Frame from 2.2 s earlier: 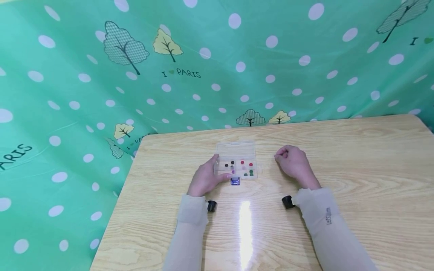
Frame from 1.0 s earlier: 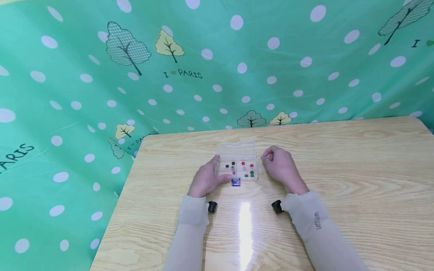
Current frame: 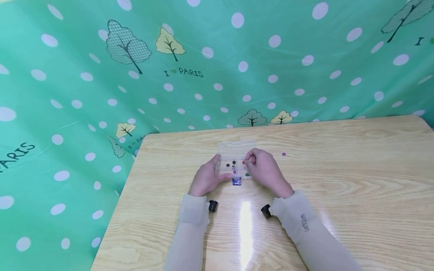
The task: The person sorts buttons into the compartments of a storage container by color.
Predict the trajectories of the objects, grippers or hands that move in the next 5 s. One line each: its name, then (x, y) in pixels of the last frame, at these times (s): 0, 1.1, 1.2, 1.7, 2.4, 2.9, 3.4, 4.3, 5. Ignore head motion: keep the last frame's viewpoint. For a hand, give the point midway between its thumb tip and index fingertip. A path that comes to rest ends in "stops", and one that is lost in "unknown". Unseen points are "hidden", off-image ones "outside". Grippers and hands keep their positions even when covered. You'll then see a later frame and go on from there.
small purple button: (245, 162) (234, 167) (233, 167) (230, 168) hidden hidden (231, 172) stops
right hand: (244, 162) (231, 169) (230, 169) (227, 170) (226, 170) (228, 170) (238, 164) (271, 152) (284, 153)

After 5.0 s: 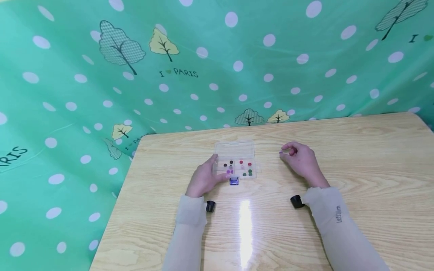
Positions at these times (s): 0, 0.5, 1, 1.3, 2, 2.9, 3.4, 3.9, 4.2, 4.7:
small purple button: (281, 153) (280, 153) (280, 152) (280, 154) (280, 156) (281, 154) (281, 153) (278, 152) (273, 151) (265, 154)
right hand: (281, 152) (280, 153) (280, 152) (280, 153) (282, 154) (283, 153) (283, 152) (279, 151) (274, 151) (266, 153)

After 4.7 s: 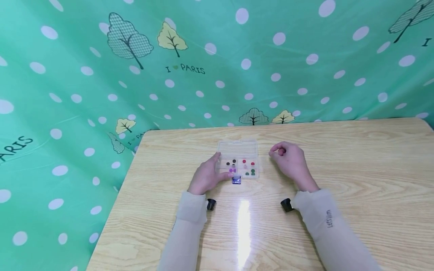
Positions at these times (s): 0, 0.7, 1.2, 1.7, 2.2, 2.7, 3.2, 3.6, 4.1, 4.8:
small purple button: (270, 154) (257, 157) (251, 158) (245, 161) (238, 165) (234, 168) (232, 169) (231, 169) hidden hidden
right hand: (270, 153) (256, 157) (249, 159) (243, 162) (237, 166) (232, 168) (231, 170) stops

